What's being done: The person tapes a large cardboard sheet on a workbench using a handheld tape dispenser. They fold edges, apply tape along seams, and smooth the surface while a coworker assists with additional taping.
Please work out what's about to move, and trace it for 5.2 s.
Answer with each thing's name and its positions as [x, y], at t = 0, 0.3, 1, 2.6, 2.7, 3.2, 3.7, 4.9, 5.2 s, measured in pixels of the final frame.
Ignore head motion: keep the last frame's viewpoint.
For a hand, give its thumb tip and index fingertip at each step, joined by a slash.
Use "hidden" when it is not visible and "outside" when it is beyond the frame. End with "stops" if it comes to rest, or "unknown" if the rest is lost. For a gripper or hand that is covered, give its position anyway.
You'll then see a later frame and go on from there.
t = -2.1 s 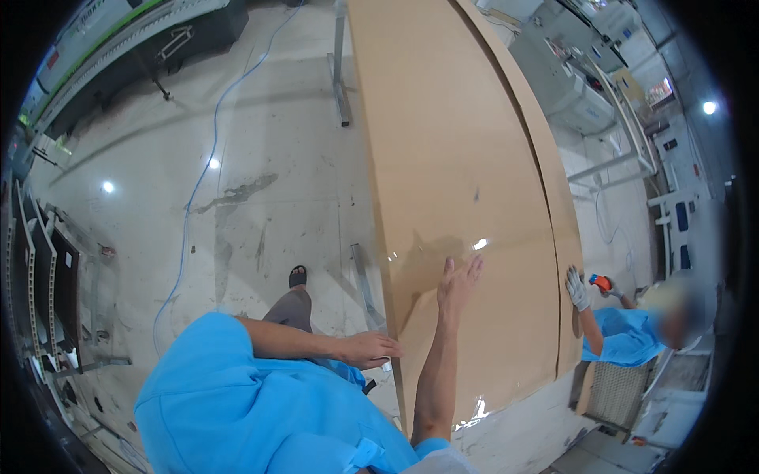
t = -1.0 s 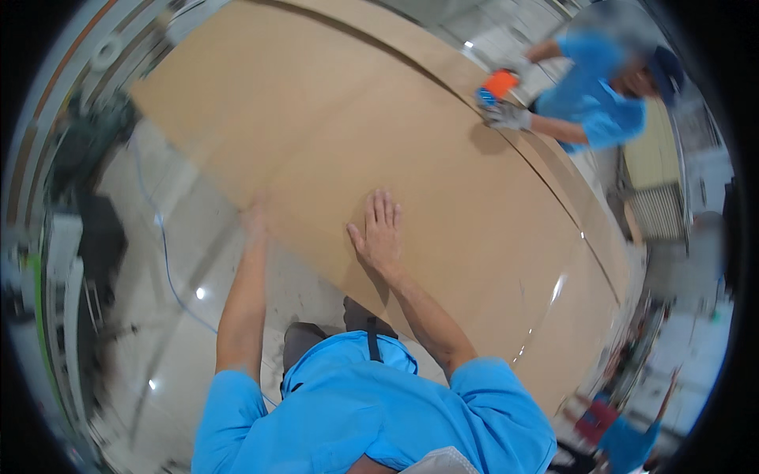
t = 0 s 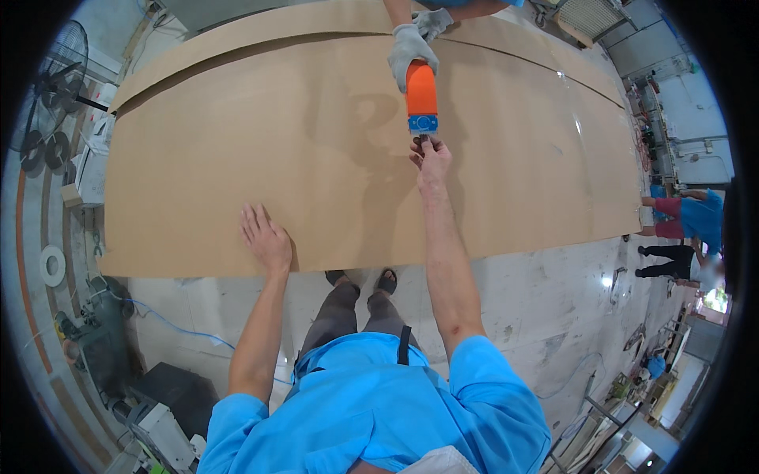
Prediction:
orange tape dispenser with yellow tape roll: [421, 95] [421, 95] hidden hidden hidden hidden [413, 320] [448, 112] [440, 158]
left hand: [271, 223]/[257, 204] [271, 218]/[256, 201] [290, 224]/[294, 193] [290, 238]/[289, 206] [289, 237]/[288, 205] [287, 232]/[290, 199] [296, 218]/[301, 188] [315, 224]/[315, 192] [390, 240]/[405, 219]
right hand: [423, 138]/[422, 136] [417, 203]/[412, 208] [386, 289]/[385, 292] [393, 285]/[396, 287] [393, 284]/[396, 287] [398, 275]/[402, 277] [397, 354]/[405, 346] [456, 53]/[447, 68] [457, 149]/[443, 152]

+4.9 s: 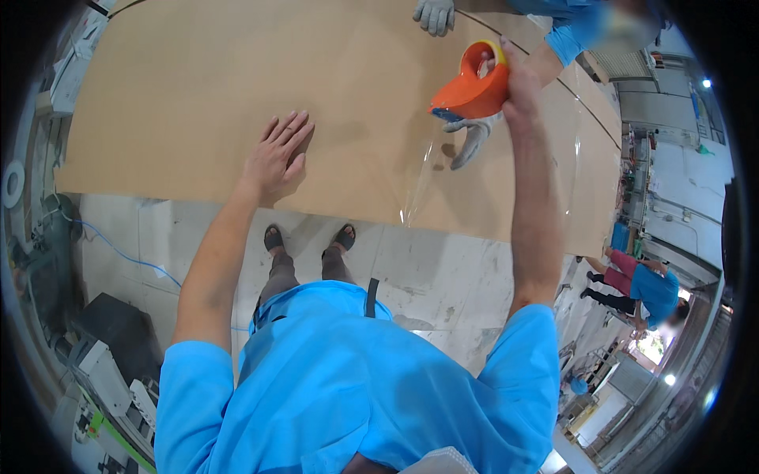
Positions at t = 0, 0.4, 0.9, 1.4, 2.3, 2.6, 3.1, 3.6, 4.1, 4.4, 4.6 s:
orange tape dispenser with yellow tape roll: [473, 85] [466, 123] [479, 107] [513, 85] [332, 44] [282, 19] [257, 23] stops
left hand: [300, 156]/[310, 122] [376, 190]/[398, 173] [402, 209]/[412, 180] [413, 175]/[416, 144] [221, 133]/[196, 115] [222, 123]/[199, 106] [166, 135]/[147, 124] [158, 111]/[144, 96] [103, 169]/[91, 177] [107, 166]/[119, 162] [103, 164]/[113, 161]
right hand: [506, 38]/[490, 47] [484, 121]/[466, 119] [469, 110]/[469, 109] [538, 92]/[516, 86] [327, 65]/[325, 52] [286, 28]/[283, 15] [227, 116]/[226, 91] [195, 151]/[200, 121] [155, 158]/[161, 127] stops

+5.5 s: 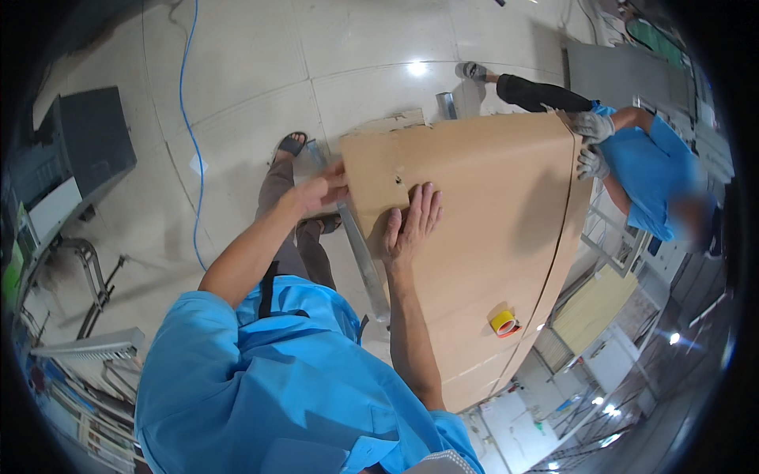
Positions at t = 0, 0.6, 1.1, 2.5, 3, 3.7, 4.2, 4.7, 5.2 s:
large brown cardboard sheet: [480, 243] [473, 224] [443, 181] [403, 202] [399, 197] [418, 205] [415, 201] [410, 204] [415, 208]
left hand: [349, 170]/[365, 159] [360, 173]/[359, 168] [348, 163]/[361, 146] [377, 207]/[398, 194] [372, 184]/[393, 178] [389, 180]/[389, 156] [388, 178]/[395, 173] [378, 174]/[394, 174] [369, 167]/[394, 176]
right hand: [397, 210]/[419, 187] [410, 224]/[435, 202] [384, 174]/[413, 134] [368, 154]/[365, 163] [374, 111]/[376, 152] [393, 177]/[405, 170] [382, 152]/[376, 141] [383, 154]/[373, 152] [400, 182]/[404, 173]

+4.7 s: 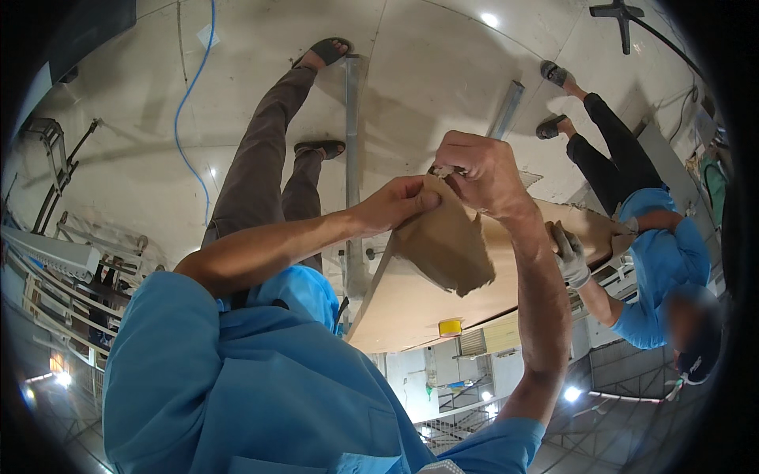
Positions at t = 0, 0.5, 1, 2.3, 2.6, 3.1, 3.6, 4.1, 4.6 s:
large brown cardboard sheet: [463, 290] [465, 296] [465, 290] [458, 286] [461, 285] [484, 291] [509, 301] [489, 314] [494, 330]
left hand: [437, 197]/[451, 197] [428, 175]/[446, 192] [435, 230]/[436, 203] [431, 199]/[440, 204] [441, 182]/[453, 187] [440, 217]/[434, 213] [423, 201]/[424, 195] [429, 179]/[433, 170] [407, 223]/[426, 168]
right hand: [454, 175]/[446, 168] [460, 236]/[467, 220] [439, 200]/[446, 187] [469, 207]/[485, 199] [468, 208]/[481, 201] [465, 194]/[477, 185] [421, 240]/[478, 231] [398, 278]/[449, 284] [434, 218]/[495, 227]

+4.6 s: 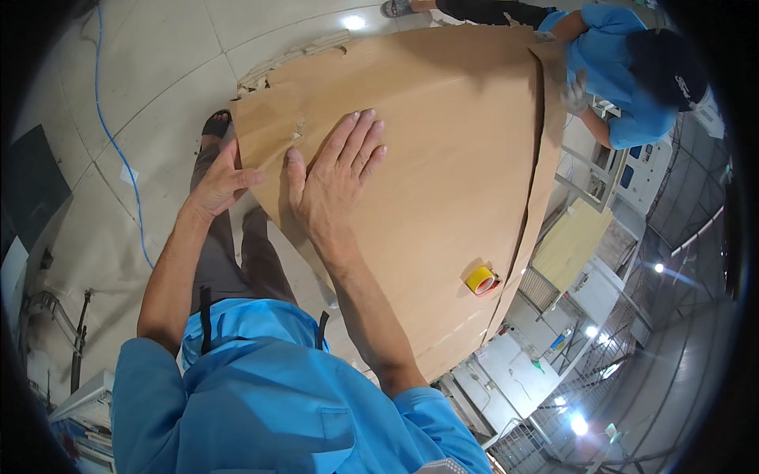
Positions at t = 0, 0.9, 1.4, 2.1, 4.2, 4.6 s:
large brown cardboard sheet: [433, 201] [415, 199] [436, 202] [431, 218] [450, 254] [454, 254]
left hand: [261, 173]/[271, 130] [285, 139]/[296, 125] [281, 152]/[287, 140] [275, 164]/[312, 122] [281, 75]/[284, 72] [283, 63]/[289, 64]
right hand: [291, 155]/[357, 117] [315, 123]/[348, 89] [323, 125]/[352, 94] [363, 134]/[390, 108] [257, 114]/[292, 72] [264, 120]/[295, 76]

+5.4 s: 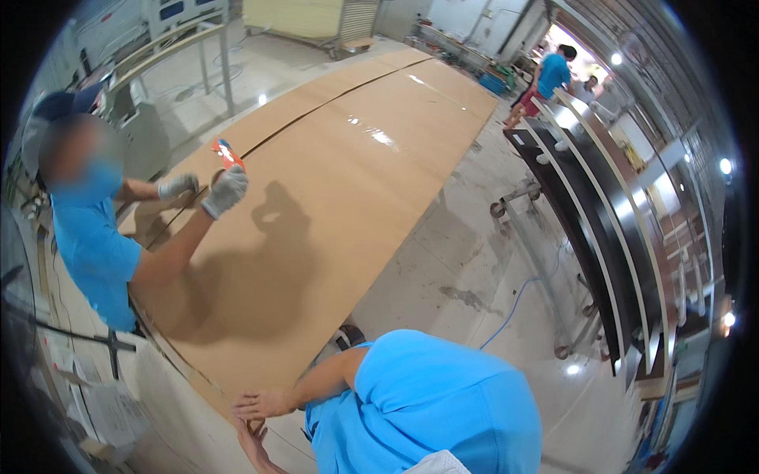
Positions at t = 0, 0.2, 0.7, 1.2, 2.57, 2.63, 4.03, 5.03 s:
large brown cardboard sheet: [314, 196] [280, 236] [263, 276] [281, 282] [333, 215] [331, 211] [319, 224] [288, 276]
left hand: [236, 419]/[241, 412] [249, 421]/[254, 411] [265, 421]/[269, 413] [273, 425]/[275, 420] [265, 429]/[270, 420] [261, 424]/[268, 416] [268, 428]/[268, 418] [281, 423]/[280, 423]
right hand: [260, 416]/[238, 416] [276, 421]/[253, 420] [290, 413]/[262, 421] [302, 415]/[272, 422] [295, 424]/[272, 431] [289, 421]/[270, 428] [294, 424]/[272, 427] [307, 410]/[280, 420]

